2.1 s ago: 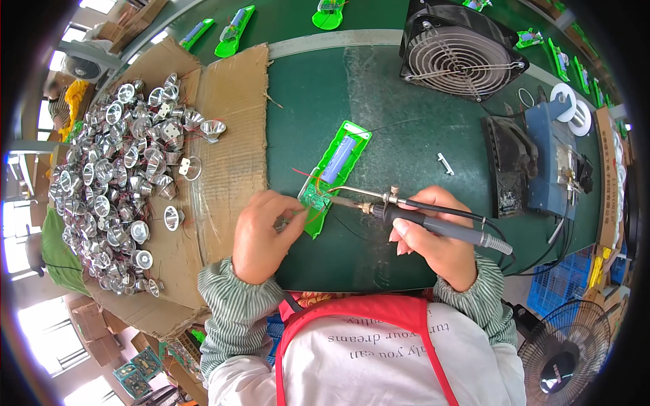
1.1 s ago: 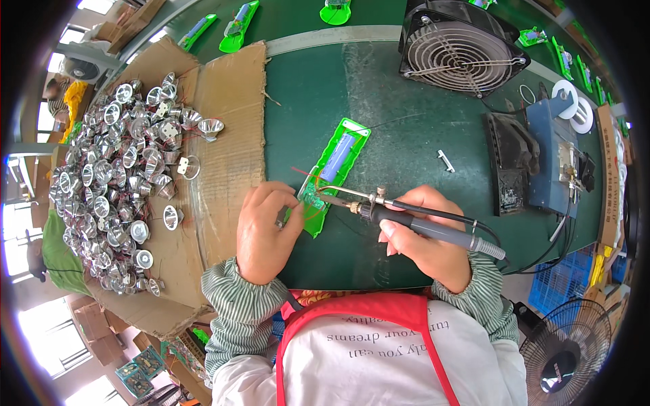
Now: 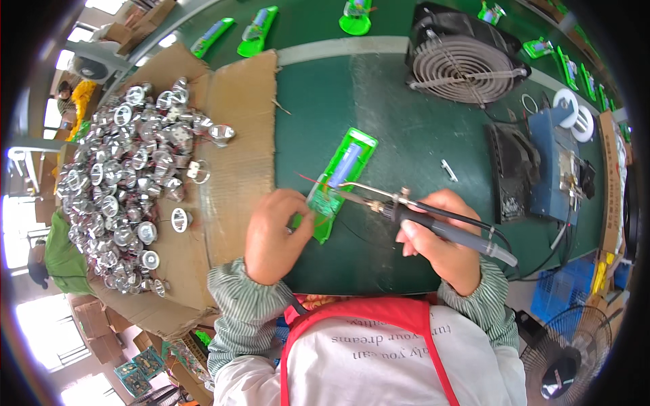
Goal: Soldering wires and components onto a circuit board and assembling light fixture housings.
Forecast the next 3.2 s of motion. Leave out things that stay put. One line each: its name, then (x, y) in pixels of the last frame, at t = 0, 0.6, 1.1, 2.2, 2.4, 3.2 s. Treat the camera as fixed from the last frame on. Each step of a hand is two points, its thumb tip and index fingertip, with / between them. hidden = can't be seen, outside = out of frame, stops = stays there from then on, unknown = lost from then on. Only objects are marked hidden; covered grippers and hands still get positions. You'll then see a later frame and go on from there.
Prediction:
grey soldering iron with solder feed tube: (429, 223) (487, 220) (502, 206) (452, 209) (446, 208) (451, 206)
green housing with battery and circuit board: (339, 183) (337, 187) (321, 180) (342, 175) stops
silver LED reflector cup with wires: (289, 240) (289, 240) (399, 204) (415, 175) stops
left hand: (308, 217)/(304, 212) (329, 170)/(364, 168) (295, 200)/(288, 179) (334, 188)/(332, 181) stops
right hand: (408, 229)/(415, 219) (471, 211)/(475, 202) (490, 201)/(496, 189) (427, 209)/(430, 197) (419, 208)/(423, 200) (424, 207)/(428, 196)

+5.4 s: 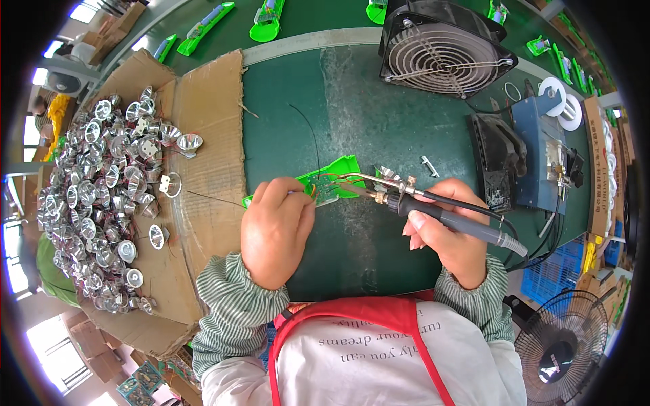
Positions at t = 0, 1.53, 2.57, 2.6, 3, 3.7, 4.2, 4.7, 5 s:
grey soldering iron with solder feed tube: (439, 215) (465, 197) (472, 187) (473, 187) (477, 201) (463, 217) (427, 234) (401, 231) (399, 229)
green housing with battery and circuit board: (307, 187) outside outside stops
green housing with battery and circuit board: (378, 7) (378, 7) (343, 42) (340, 52) (317, 186) stops
silver LED reflector cup with wires: (387, 178) outside outside stops
silver LED reflector cup with wires: (189, 144) (189, 144) (189, 144) (189, 144) (189, 144) (183, 174) (221, 205) (266, 238) (266, 237)
left hand: (307, 208)/(306, 200) (332, 1)/(307, 0) (347, 67)/(346, 45) (341, 83)/(340, 58) (306, 235)/(304, 203) (161, 162)/(167, 156) (268, 221)/(266, 218) (283, 230)/(277, 229) (286, 231)/(279, 229)
right hand: (414, 219)/(419, 202) (443, 192)/(446, 186) (457, 186)/(461, 179) (459, 186)/(462, 179) (463, 197)/(467, 187) (443, 211)/(448, 199) (407, 240)/(411, 226) (374, 235)/(378, 227) (372, 234)/(377, 224)

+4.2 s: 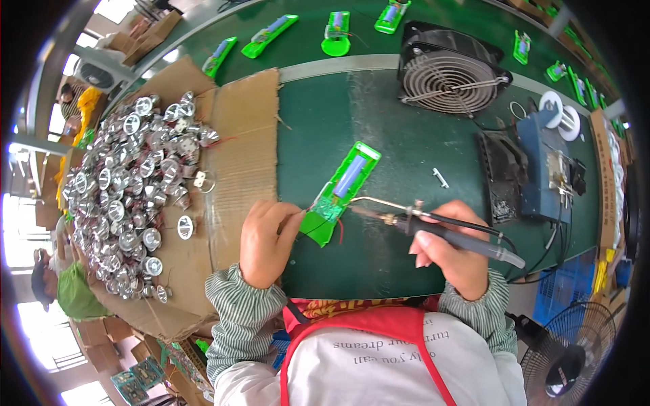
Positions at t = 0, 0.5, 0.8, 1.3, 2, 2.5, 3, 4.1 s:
grey soldering iron with solder feed tube: (439, 232) (416, 230) (414, 230) (436, 225) (432, 228) (418, 228) (410, 225) (472, 219)
silver LED reflector cup with wires: (254, 199) (293, 234) (293, 233) hidden hidden hidden hidden (418, 164)
left hand: (298, 217)/(296, 214) (310, 228)/(305, 226) (312, 228)/(306, 226) (318, 221)/(314, 219) (288, 212)/(282, 207) (310, 217)/(308, 214) (314, 217)/(312, 214) (311, 187)/(340, 165)
right hand: (421, 237)/(425, 225) (392, 232)/(397, 227) (391, 232)/(395, 225) (417, 224)/(421, 216) (413, 230)/(417, 220) (394, 229)/(398, 222) (387, 227)/(389, 217) (457, 215)/(462, 207)

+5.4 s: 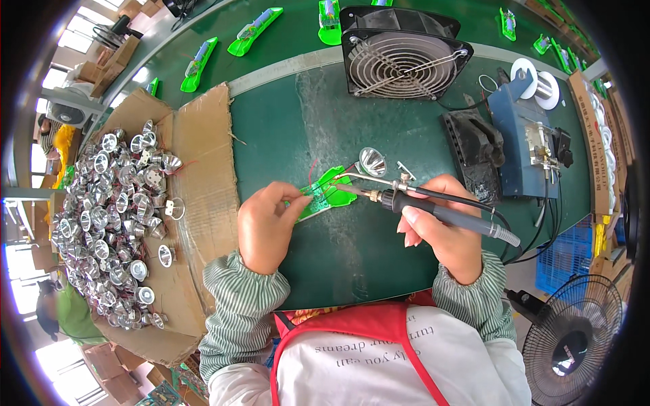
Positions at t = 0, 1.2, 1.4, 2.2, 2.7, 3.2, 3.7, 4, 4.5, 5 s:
grey soldering iron with solder feed tube: (429, 210) (406, 212) (412, 210) (435, 207) (441, 204) (441, 191) (440, 186) (453, 189) (450, 198) (441, 212)
green housing with battery and circuit board: (309, 201) (307, 199) (308, 199) (307, 199) (255, 171) (307, 15) outside stops
green housing with battery and circuit board: (329, 19) (329, 19) (329, 19) (329, 19) (329, 19) (329, 19) (364, 5) (352, 16) (289, 157) (295, 197)
silver LED reflector cup with wires: (371, 162) (371, 162) (371, 162) (371, 162) (320, 149) outside outside stops
left hand: (301, 202)/(293, 198) (301, 212)/(298, 207) (301, 212)/(300, 207) (299, 212)/(297, 204) (242, 209)/(228, 186) (309, 22)/(288, 14) (373, 32)/(363, 15) (338, 46)/(338, 24) (286, 203)/(285, 166) (186, 177)/(187, 162)
right hand: (410, 214)/(412, 198) (379, 217)/(381, 207) (385, 213)/(388, 202) (408, 209)/(413, 195) (415, 203)/(417, 193) (414, 190)/(420, 184) (420, 182)/(423, 175) (428, 184)/(428, 184) (432, 197)/(436, 188) (420, 212)/(424, 200)

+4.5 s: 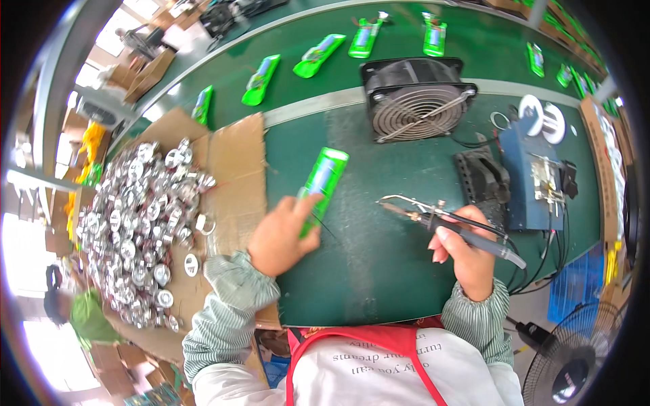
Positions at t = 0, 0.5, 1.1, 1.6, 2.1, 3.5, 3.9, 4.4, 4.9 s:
grey soldering iron with solder feed tube: (457, 231) (448, 244) (413, 258) (390, 255) (394, 253) (390, 256) (384, 253) (386, 252) (418, 250)
green housing with battery and circuit board: (319, 190) (323, 224) stops
silver LED reflector cup with wires: (204, 182) (198, 183) (270, 266) hidden hidden hidden hidden hidden (281, 259)
left hand: (312, 230)/(314, 197) (220, 196)/(222, 183) (285, 252)/(282, 249) (302, 257)/(298, 252) (303, 257)/(299, 252) (300, 251)/(295, 250) (300, 252)/(295, 250) (299, 252)/(295, 249) (292, 253)/(293, 247)
right hand: (441, 231)/(445, 222) (430, 243)/(434, 233) (391, 263)/(394, 252) (365, 260)/(369, 253) (371, 258)/(374, 251) (367, 258)/(371, 252) (361, 256)/(364, 249) (362, 256)/(367, 251) (394, 252)/(399, 245)

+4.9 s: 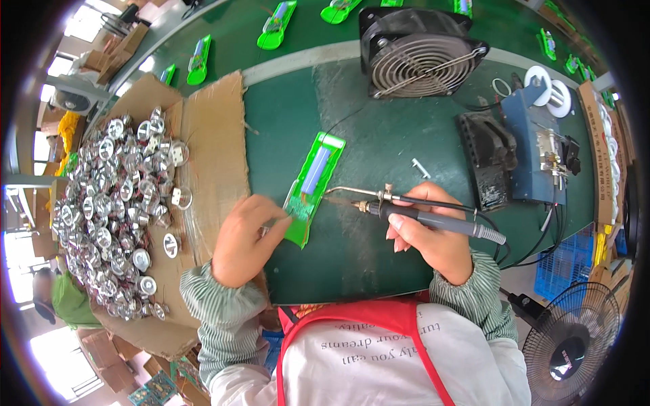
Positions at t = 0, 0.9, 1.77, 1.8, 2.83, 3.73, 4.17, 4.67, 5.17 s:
grey soldering iron with solder feed tube: (421, 217) (476, 207) (408, 220) (407, 220) (442, 213) (460, 202) (459, 187) (451, 185) (453, 188)
green housing with battery and circuit board: (312, 188) (302, 205) (307, 203) (307, 203) (309, 204) (274, 51) outside outside outside
green housing with battery and circuit board: (342, 7) (342, 7) (342, 7) (342, 7) (342, 7) (342, 7) (342, 7) (342, 7) outside
silver LED reflector cup with wires: (264, 231) (374, 184) (375, 186) (375, 186) (375, 186) (291, 36) outside outside outside
left hand: (276, 223)/(276, 217) (299, 222)/(291, 195) (301, 215)/(301, 207) (301, 215)/(301, 207) (299, 213)/(298, 206) (267, 85)/(245, 77) outside outside (359, 38)/(355, 7)
right hand: (394, 219)/(399, 211) (455, 208)/(459, 192) (381, 225)/(386, 218) (381, 225)/(387, 218) (417, 215)/(421, 202) (429, 198)/(433, 191) (437, 184)/(440, 179) (433, 186)/(436, 179) (430, 187)/(432, 180)

